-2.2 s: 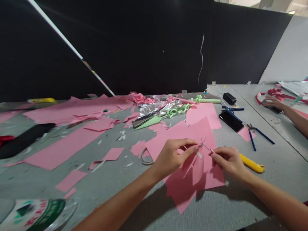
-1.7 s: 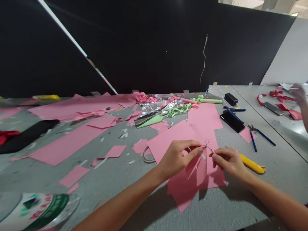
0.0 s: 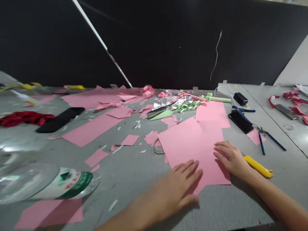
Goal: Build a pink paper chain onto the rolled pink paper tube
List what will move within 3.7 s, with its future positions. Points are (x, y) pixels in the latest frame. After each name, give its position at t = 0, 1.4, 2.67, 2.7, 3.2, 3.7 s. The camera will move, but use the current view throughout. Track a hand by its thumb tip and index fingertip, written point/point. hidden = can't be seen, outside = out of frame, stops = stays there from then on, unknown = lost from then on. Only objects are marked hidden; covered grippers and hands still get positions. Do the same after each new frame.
thin rolled pink paper tube: hidden (220, 153) (224, 150) (224, 149) (205, 169) (182, 164)
long pink paper sheet: (182, 149) (183, 175) (182, 186) (182, 190) stops
left hand: (198, 201)/(202, 172) (185, 167)/(187, 151) (191, 170)/(193, 160) (192, 168)/(194, 159) (195, 164)/(199, 166) (189, 162)/(191, 163)
right hand: (216, 152)/(211, 151) (225, 148)/(220, 142) (224, 150)/(220, 148) (222, 149)/(220, 146) (204, 175)/(206, 182) (232, 148)/(226, 149)

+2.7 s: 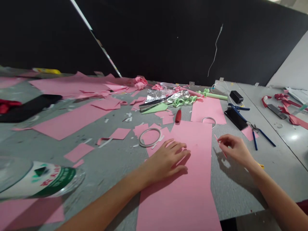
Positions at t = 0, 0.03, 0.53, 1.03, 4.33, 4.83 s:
thin rolled pink paper tube: (220, 145) (220, 145) (202, 163) (178, 159) hidden hidden
left hand: (187, 165)/(190, 154) (188, 162)/(190, 154) (193, 158)/(196, 160) (186, 156)/(188, 157) unknown
right hand: (220, 145)/(216, 143) (219, 144)/(216, 142) (201, 168)/(202, 175) (231, 142)/(224, 143) unknown

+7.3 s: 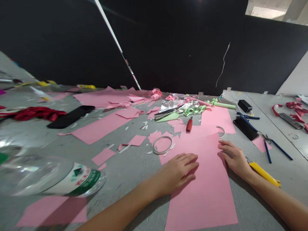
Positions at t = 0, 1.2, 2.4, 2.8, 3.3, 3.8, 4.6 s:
rectangular pink paper sheet: (205, 182) (201, 183) (211, 180) (214, 183) (220, 179) (222, 182) (206, 169)
left hand: (194, 176)/(199, 167) (197, 180)/(201, 170) (193, 171)/(199, 163) (192, 163)/(196, 157) (194, 171)/(197, 163) (191, 167)/(195, 159) (169, 161)/(165, 155)
right hand: (220, 152)/(216, 149) (220, 151)/(217, 153) (219, 151)/(216, 151) (222, 151)/(222, 154) (229, 148)/(233, 154) (226, 147)/(232, 155) (227, 152)/(221, 144)

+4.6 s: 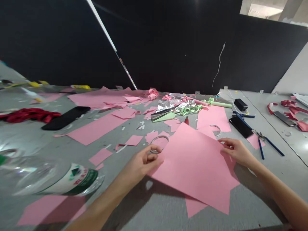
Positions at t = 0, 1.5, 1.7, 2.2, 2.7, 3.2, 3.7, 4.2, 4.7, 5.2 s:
rectangular pink paper sheet: (195, 166) (189, 187) (191, 188) (194, 189) (206, 138) (205, 143) (205, 143) (202, 161) (199, 161) (191, 170)
left hand: (165, 160)/(162, 154) (175, 196)/(176, 195) (179, 181)/(177, 168) (189, 178)/(189, 187) (197, 122)/(196, 119) (184, 113)/(188, 122) (184, 114)/(186, 127) (185, 146)/(186, 155) (183, 148)/(185, 154) (178, 140)/(178, 147)
right hand: (222, 150)/(217, 143) (194, 220)/(184, 227) (185, 205)/(172, 196) (206, 171)/(218, 144) (211, 126)/(215, 119) (214, 125)/(220, 130) (212, 127)/(217, 132) (208, 156)/(210, 157) (202, 159)/(204, 164) (205, 153)/(207, 165)

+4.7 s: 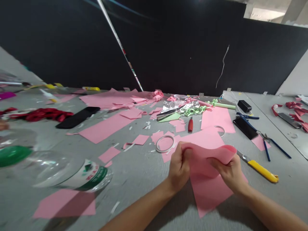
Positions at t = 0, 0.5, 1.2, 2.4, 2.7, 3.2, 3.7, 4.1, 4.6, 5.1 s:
long pink paper sheet: (211, 189) (211, 189) (211, 189) (211, 189) (211, 189) (211, 189) (211, 189) (211, 189) (207, 171) (206, 184)
rectangular pink paper sheet: (205, 160) (198, 168) (198, 175) (195, 167) (195, 165) (193, 153) (187, 145) (190, 143) (210, 175) (225, 158)
left hand: (189, 147)/(191, 153) (185, 139)/(184, 146) (189, 144)/(187, 151) (184, 138)/(181, 146) (183, 136)/(181, 145) (176, 133)/(176, 141) (166, 131)/(168, 139) (169, 133)/(171, 142) (195, 142)/(197, 146) (171, 154)/(162, 163)
right hand: (208, 158)/(210, 163) (211, 152)/(213, 164) (220, 141)/(219, 152) (212, 147)/(213, 162) (211, 149)/(218, 164) (209, 150)/(218, 163) (207, 151)/(217, 164) (213, 145)/(215, 155) (218, 151)/(220, 157) (238, 140)/(236, 145)

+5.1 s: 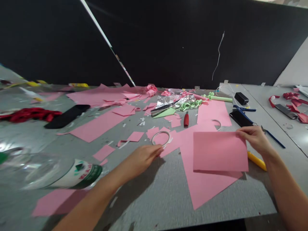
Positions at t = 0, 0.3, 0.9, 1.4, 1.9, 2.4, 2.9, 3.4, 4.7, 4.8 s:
long pink paper sheet: (202, 176) (201, 201) (187, 194) (191, 194) stops
rectangular pink paper sheet: (220, 151) (209, 167) (190, 184) (189, 189) (199, 173) (202, 162) (199, 163) (197, 163) (211, 159) (209, 154)
left hand: (166, 150)/(157, 159) (193, 145)/(193, 149) (190, 159)/(187, 166) (189, 161)/(184, 167) (190, 152)/(188, 158) (180, 143)/(175, 151) unknown
right hand: (233, 133)/(231, 138) (222, 142)/(222, 148) (218, 143)/(215, 143) (211, 149)/(205, 144) (215, 146)/(216, 152) (218, 143)/(219, 148) (217, 144)/(218, 148) (216, 145)/(215, 149) (217, 143)/(218, 150) (219, 139)/(218, 144)

